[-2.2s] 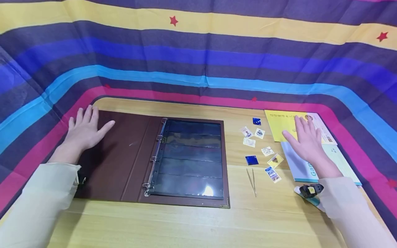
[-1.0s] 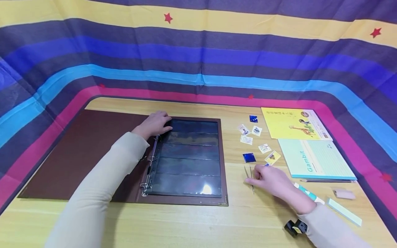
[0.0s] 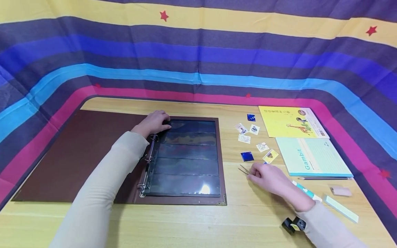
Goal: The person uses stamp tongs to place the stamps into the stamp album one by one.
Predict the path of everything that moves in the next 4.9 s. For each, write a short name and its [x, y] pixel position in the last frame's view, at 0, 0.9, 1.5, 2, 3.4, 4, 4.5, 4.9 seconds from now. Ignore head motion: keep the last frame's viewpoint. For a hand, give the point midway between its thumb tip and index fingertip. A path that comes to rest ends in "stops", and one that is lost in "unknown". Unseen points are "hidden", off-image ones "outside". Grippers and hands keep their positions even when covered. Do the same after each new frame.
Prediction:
metal stamp tongs: [246, 172] [259, 153] [250, 152] [253, 156] [252, 156] [249, 150] [234, 131] [213, 117]
dark blue stamp: [247, 156] [247, 156] [244, 159] [244, 159] [243, 162] [240, 155] [224, 137] [203, 122]
right hand: [251, 178] [263, 154] [252, 155] [257, 159] [257, 159] [255, 152] [239, 133] [216, 117]

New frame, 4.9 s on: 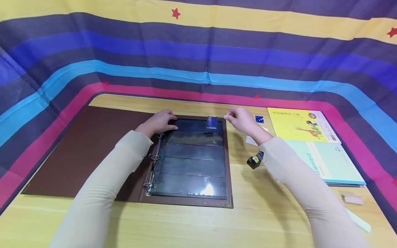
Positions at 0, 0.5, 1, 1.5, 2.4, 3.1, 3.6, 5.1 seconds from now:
metal stamp tongs: [222, 118] [200, 108] [193, 109] [193, 111] [195, 111] stops
dark blue stamp: [212, 122] [191, 112] [185, 113] [185, 114] [187, 114] stops
right hand: [225, 118] [203, 108] [195, 109] [195, 111] [197, 111] stops

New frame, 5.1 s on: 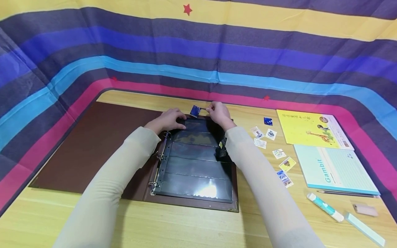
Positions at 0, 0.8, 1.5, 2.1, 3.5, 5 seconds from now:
metal stamp tongs: [204, 109] [203, 110] [204, 112] [200, 115] [200, 116] [198, 118]
dark blue stamp: [195, 111] [194, 113] [195, 114] [192, 117] [192, 118] [189, 119]
right hand: [207, 110] [205, 111] [206, 112] [204, 115] stops

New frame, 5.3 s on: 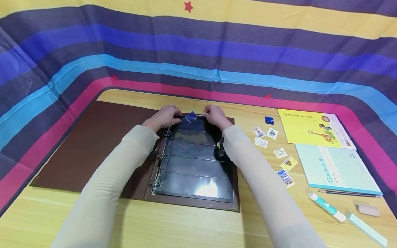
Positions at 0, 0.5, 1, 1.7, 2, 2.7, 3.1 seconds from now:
metal stamp tongs: [199, 116] [198, 115] [196, 116] [194, 114] [194, 114] [192, 117] [200, 108]
dark blue stamp: [191, 117] [190, 119] [188, 121] [187, 121] [187, 121] [186, 123] [185, 124]
right hand: [203, 114] [201, 113] [198, 114] [193, 113] [193, 112] [192, 115] [201, 107]

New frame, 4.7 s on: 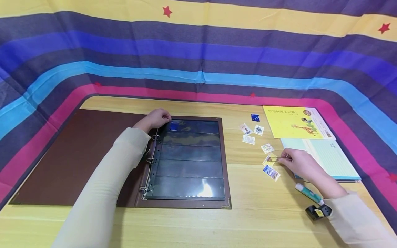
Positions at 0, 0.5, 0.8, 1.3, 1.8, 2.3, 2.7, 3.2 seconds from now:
metal stamp tongs: [277, 158] [263, 154] [267, 155] [257, 159] [265, 156] [264, 158] [262, 156] [241, 125]
yellow stamp: [270, 160] [254, 161] [253, 161] [248, 163] [251, 153] [250, 153] [249, 160] [226, 128]
right hand: [282, 162] [265, 156] [271, 156] [254, 163] [269, 159] [269, 162] [268, 160] [247, 127]

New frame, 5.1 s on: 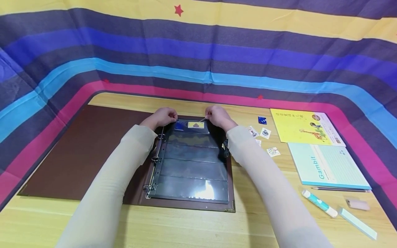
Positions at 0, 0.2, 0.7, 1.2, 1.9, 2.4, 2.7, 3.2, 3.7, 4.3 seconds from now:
metal stamp tongs: [203, 120] [204, 122] [198, 121] [201, 112] [268, 147] [283, 171] [285, 171] [279, 167] [277, 163] [260, 126]
blue and white picture stamp: hidden hidden hidden hidden [273, 178] [273, 178] [273, 175] [273, 173] [273, 172] [250, 132]
right hand: [205, 116] [204, 118] [198, 118] [203, 110] [271, 149] [286, 173] [288, 174] [284, 169] [282, 166] [266, 128]

